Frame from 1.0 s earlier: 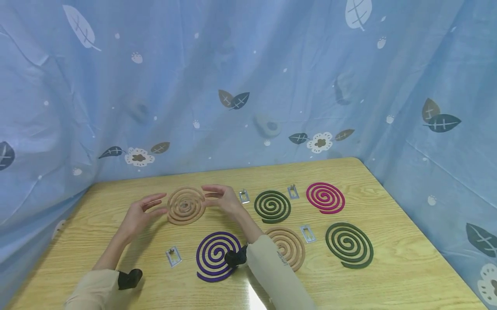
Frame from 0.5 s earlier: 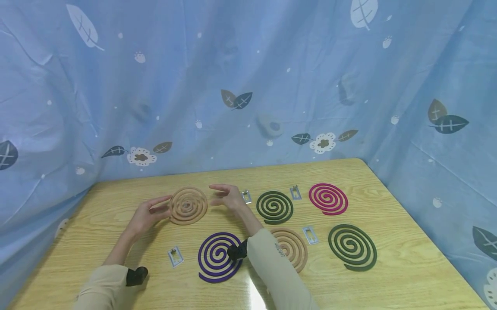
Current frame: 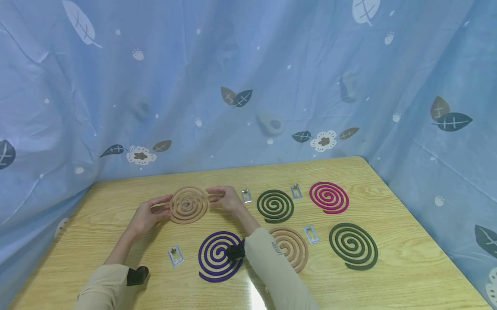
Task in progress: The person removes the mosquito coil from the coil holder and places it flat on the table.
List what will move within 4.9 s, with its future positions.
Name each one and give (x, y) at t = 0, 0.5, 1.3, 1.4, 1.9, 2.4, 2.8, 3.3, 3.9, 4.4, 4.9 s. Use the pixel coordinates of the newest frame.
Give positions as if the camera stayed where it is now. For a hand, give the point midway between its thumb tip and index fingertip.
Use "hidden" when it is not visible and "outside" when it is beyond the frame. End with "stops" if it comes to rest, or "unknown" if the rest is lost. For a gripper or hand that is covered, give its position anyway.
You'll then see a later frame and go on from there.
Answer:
tan spiral mosquito coil: (189, 205) (188, 205) (188, 204) (189, 203) (192, 201) (198, 200) (202, 200) (206, 200) (211, 204) (214, 206) (217, 211)
left hand: (171, 205) (171, 204) (172, 202) (172, 201) (174, 201) (181, 199) (184, 201) (188, 202) (195, 205) (199, 207) (203, 210)
right hand: (208, 200) (204, 202) (204, 199) (204, 199) (208, 198) (213, 197) (217, 197) (221, 197) (225, 201) (229, 202) (232, 207)

